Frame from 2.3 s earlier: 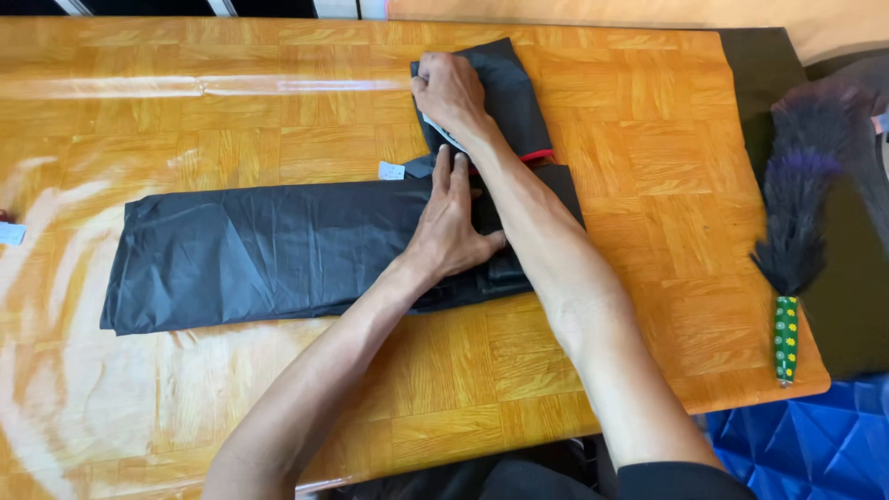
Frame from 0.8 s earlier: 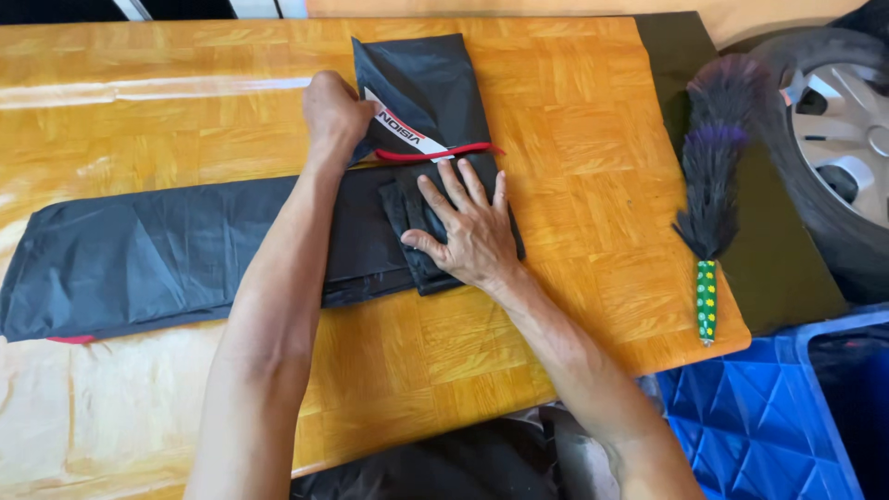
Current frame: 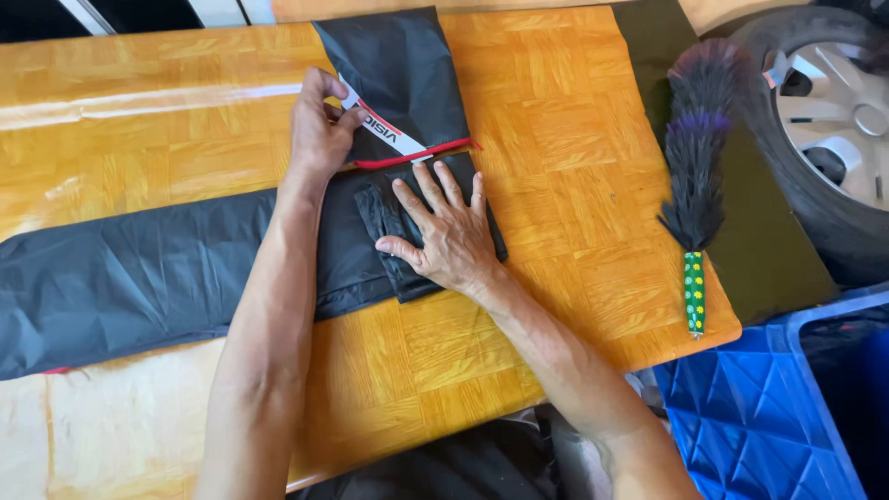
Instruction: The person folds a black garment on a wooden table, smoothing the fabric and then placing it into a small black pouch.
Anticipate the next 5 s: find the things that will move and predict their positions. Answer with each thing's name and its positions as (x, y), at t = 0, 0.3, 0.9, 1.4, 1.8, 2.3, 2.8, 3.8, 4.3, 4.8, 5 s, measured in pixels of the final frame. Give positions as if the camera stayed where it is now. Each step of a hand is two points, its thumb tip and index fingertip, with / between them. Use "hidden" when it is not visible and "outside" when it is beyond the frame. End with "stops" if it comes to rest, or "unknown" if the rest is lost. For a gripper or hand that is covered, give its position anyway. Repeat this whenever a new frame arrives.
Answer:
left hand: (361, 115)/(341, 100) (365, 116)/(340, 59) (364, 117)/(355, 91) (366, 128)/(355, 103) (371, 118)/(355, 100) (386, 215)/(389, 190) (392, 214)/(388, 186) (384, 222)/(385, 200) (386, 224)/(386, 199) (388, 223)/(388, 199) (393, 222)/(392, 199)
right hand: (378, 246)/(395, 183) (379, 246)/(396, 183) (379, 244)/(396, 181) (379, 244)/(396, 181) (379, 242)/(397, 183) (376, 244)/(395, 182) (399, 226)/(401, 189) (394, 222)/(406, 176) (395, 224)/(424, 169) stops

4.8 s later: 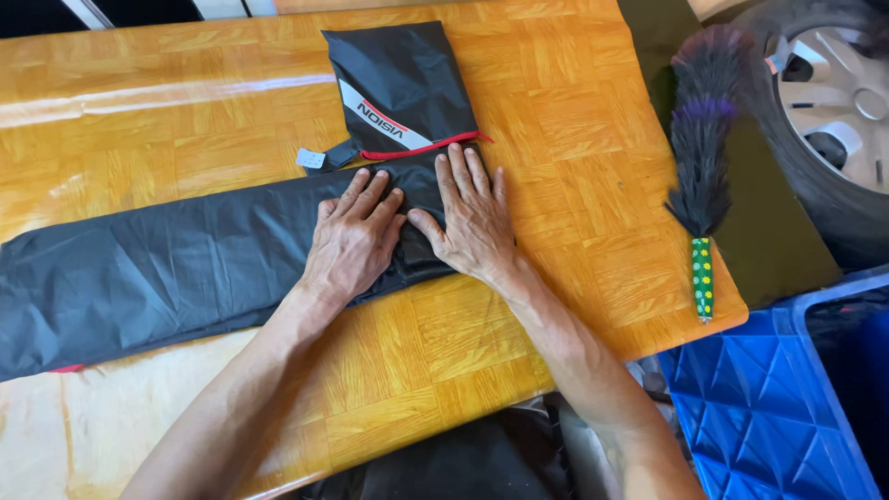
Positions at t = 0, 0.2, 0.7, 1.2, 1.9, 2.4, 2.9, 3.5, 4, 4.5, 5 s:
black folded garment: (250, 256) (255, 254) (255, 256) (254, 256) (254, 259) (248, 257) (244, 258) (198, 264) (194, 269) (176, 276) (178, 272)
left hand: (402, 216)/(401, 192) (406, 214)/(405, 191) (409, 215)/(405, 192) (414, 216)/(405, 190) (407, 220)/(400, 188) (399, 222)/(391, 190) (391, 221)/(386, 194) (345, 154)/(349, 147) (323, 164)/(318, 165) (295, 181)/(288, 166) (294, 179)/(283, 161)
right hand: (411, 216)/(440, 160) (413, 215)/(440, 159) (414, 215)/(441, 161) (413, 219)/(437, 162) (468, 193)/(503, 158) (398, 262)/(417, 218) (366, 210)/(398, 192) (379, 261)/(366, 200) (396, 261)/(358, 216) (386, 263)/(340, 229) (333, 300)/(335, 225)

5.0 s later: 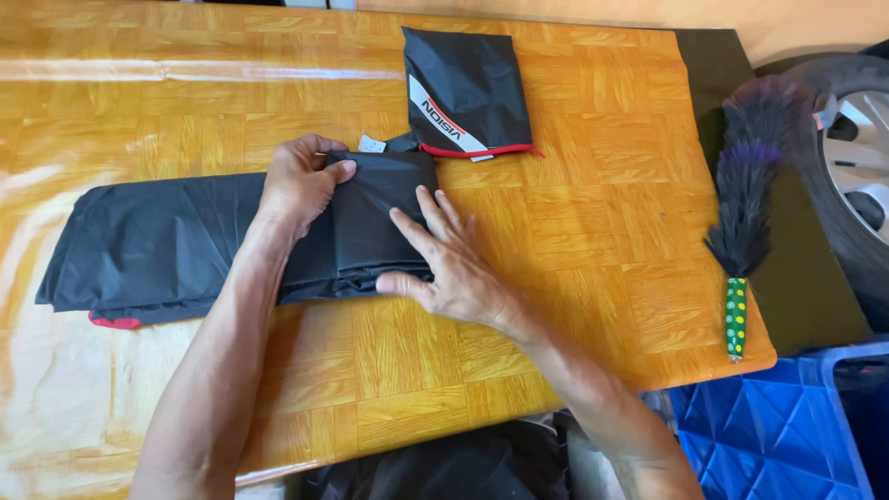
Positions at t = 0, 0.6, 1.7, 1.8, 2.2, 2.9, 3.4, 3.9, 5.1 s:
black folded garment: (239, 239) (240, 244) (374, 229) (375, 229) (377, 232) (374, 236) (371, 235) (395, 234) (388, 234)
left hand: (354, 166)/(345, 148) (333, 167)/(314, 127) (468, 212)/(461, 174) (467, 212)/(458, 176) (461, 214)/(469, 165) (465, 215)/(461, 173) (462, 211)/(430, 162) (410, 221)/(387, 173) (324, 214)/(257, 171)
right hand: (383, 286)/(393, 215) (331, 212)/(345, 158) (473, 217)/(507, 181) (476, 218)/(506, 177) (470, 216)/(495, 173) (492, 192)/(514, 158) (457, 211)/(462, 170) (445, 224)/(454, 171) (437, 228)/(434, 176)

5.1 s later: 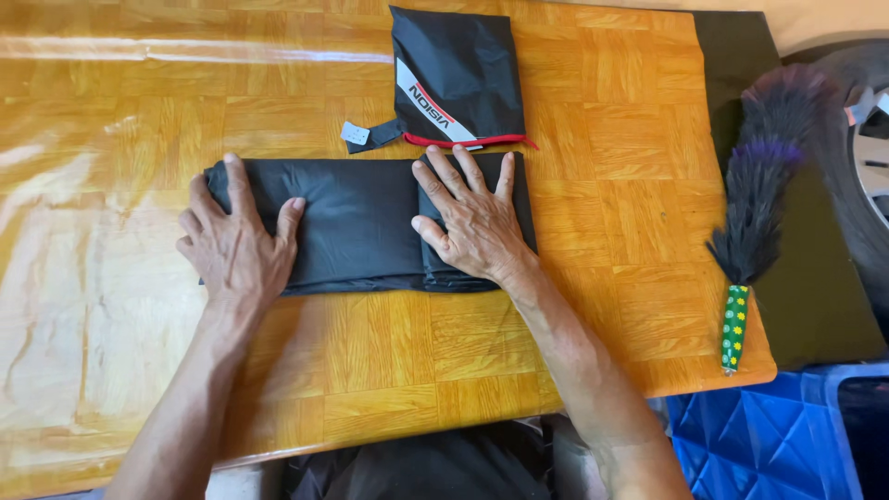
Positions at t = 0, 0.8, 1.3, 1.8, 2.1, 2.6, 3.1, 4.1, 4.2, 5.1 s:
black folded garment: (364, 225) (369, 223) (371, 223) (359, 221) (375, 221) (400, 225) (400, 221) (410, 224) stops
left hand: (298, 202)/(228, 156) (304, 199)/(227, 168) (263, 203)/(196, 130) (297, 253)/(258, 241) (295, 237)/(287, 239) (321, 280)/(329, 191) (315, 174)/(315, 139) (381, 165)/(347, 153) (381, 165)/(344, 166) (404, 232)/(410, 180)

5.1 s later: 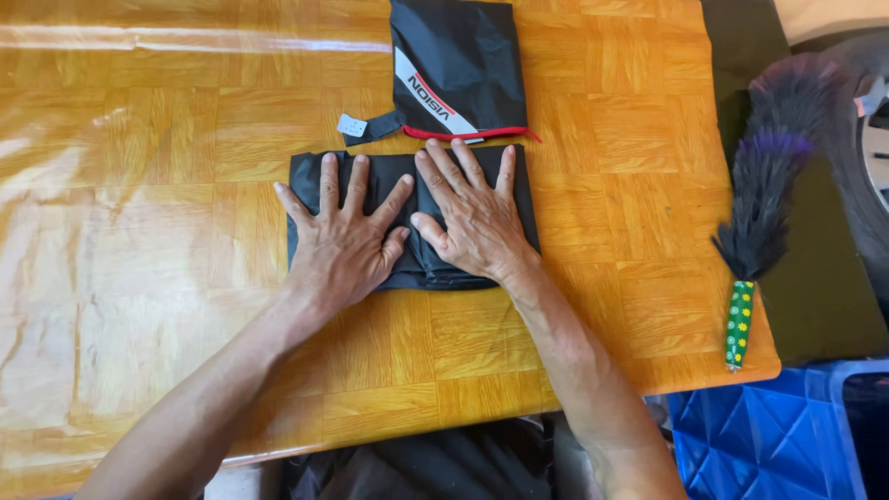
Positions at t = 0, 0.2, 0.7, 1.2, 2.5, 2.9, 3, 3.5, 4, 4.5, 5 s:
black folded garment: (410, 219) (410, 216) (410, 221) (413, 222) (388, 214) (382, 211) (380, 214) (361, 212) (353, 213) (352, 217) (345, 219)
left hand: (404, 229)/(410, 175) (421, 236)/(413, 178) (432, 249)/(428, 188) (431, 250)/(426, 188) (400, 249)/(399, 195) (399, 251)/(399, 193) (393, 250)/(393, 204) (339, 194)/(346, 169) (303, 176)/(314, 153) (289, 169)/(280, 149) (334, 260)/(324, 209)
right hand: (415, 218)/(417, 156) (416, 219)/(416, 155) (435, 198)/(433, 146) (430, 203)/(407, 147) (357, 312)/(432, 155) (352, 284)/(418, 175) (359, 276)/(403, 176) (348, 282)/(385, 178) (365, 300)/(319, 198) (370, 304)/(316, 206) (345, 316)/(311, 204)

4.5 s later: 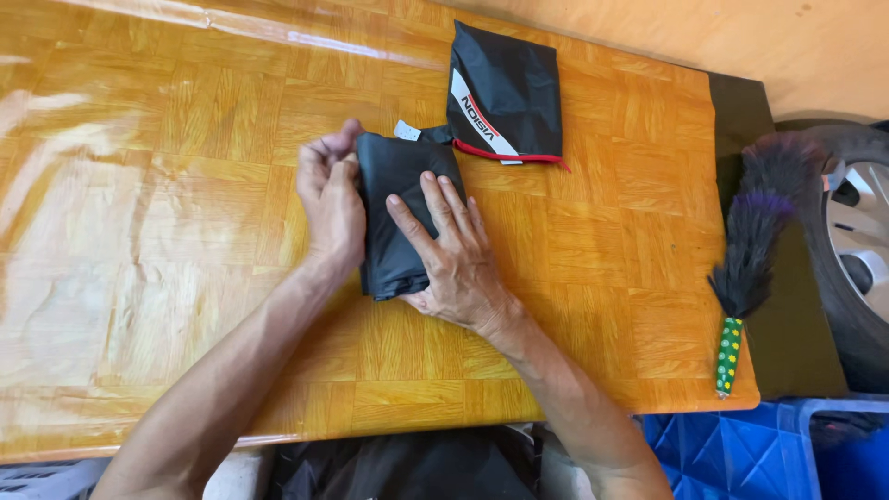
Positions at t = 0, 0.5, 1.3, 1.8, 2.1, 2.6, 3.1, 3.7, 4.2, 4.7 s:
black folded garment: (407, 215) (404, 216) (405, 222) (407, 226) (424, 208) (436, 243) (425, 235) (463, 241) (422, 227) (439, 235)
left hand: (351, 162)/(347, 142) (384, 253)/(380, 204) (368, 267)/(343, 158) (404, 169)/(388, 186) (409, 232)/(387, 183) (425, 264)/(419, 212) (410, 273)/(409, 216) (411, 260)/(403, 248) (416, 255)/(387, 185) (420, 247)/(407, 201)
right hand: (410, 299)/(388, 198) (387, 308)/(386, 196) (362, 202)/(385, 139) (365, 211)/(438, 106) (547, 169)/(488, 138) (542, 211)/(478, 211) (348, 299)/(412, 222) (338, 222)/(376, 239) (433, 256)/(487, 175) (455, 242)/(516, 220)

